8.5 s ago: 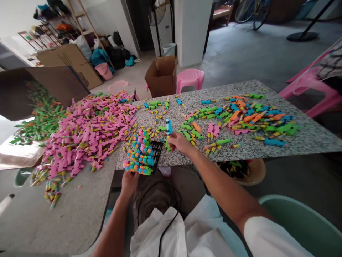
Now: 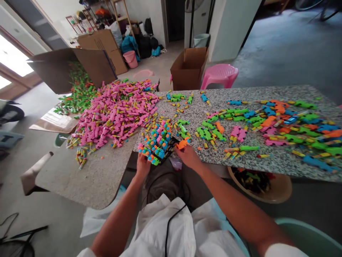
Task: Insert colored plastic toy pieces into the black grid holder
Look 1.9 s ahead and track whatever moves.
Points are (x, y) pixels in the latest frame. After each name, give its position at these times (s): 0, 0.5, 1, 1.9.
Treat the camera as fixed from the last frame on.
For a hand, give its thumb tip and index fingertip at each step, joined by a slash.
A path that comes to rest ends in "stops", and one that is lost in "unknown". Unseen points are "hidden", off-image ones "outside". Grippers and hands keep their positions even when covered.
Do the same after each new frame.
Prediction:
orange plastic toy piece: (182, 144) (174, 146) (171, 145) (169, 144)
right hand: (175, 148)/(177, 153) (172, 151)/(172, 151) (171, 150)/(171, 150) (176, 148)/(175, 149)

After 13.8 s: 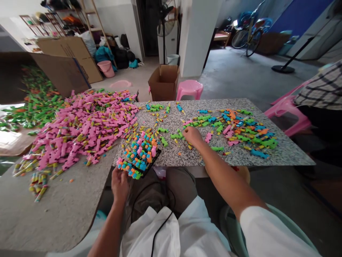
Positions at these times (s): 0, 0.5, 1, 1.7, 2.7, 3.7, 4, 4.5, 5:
green plastic toy piece: (177, 136) (176, 136) (165, 162) (168, 174) (164, 179) (166, 184) (168, 187) (166, 191) (169, 199)
yellow-capped toy tube: hidden hidden hidden (179, 163) (173, 177) (174, 182) (176, 185) (175, 189) (177, 197)
right hand: (185, 133)/(185, 135) (177, 141)/(182, 140) (172, 165)/(169, 161) (179, 160)/(178, 160) (176, 179)/(173, 175) (176, 185)/(172, 180) (177, 187)/(173, 184) (176, 191)/(173, 191) (180, 201)/(177, 201)

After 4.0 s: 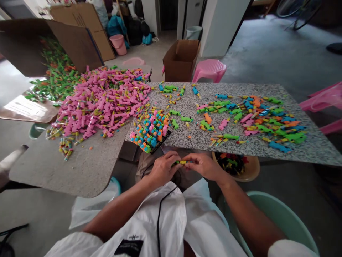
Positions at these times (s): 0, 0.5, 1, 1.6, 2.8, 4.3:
green plastic toy piece: (176, 163) (174, 166) (176, 174) (171, 170) (174, 124) (169, 123)
yellow-capped toy tube: (183, 162) (182, 165) (183, 173) (180, 169) hidden hidden
left hand: (181, 165)/(182, 162) (176, 168)/(181, 165) (178, 176)/(182, 171) (177, 171)/(178, 169) (142, 147)/(140, 144) (140, 180)/(140, 175)
right hand: (185, 164)/(180, 161) (184, 168)/(180, 167) (186, 177)/(182, 176) (182, 172)/(179, 171) (170, 131)/(169, 134) (192, 152)/(189, 150)

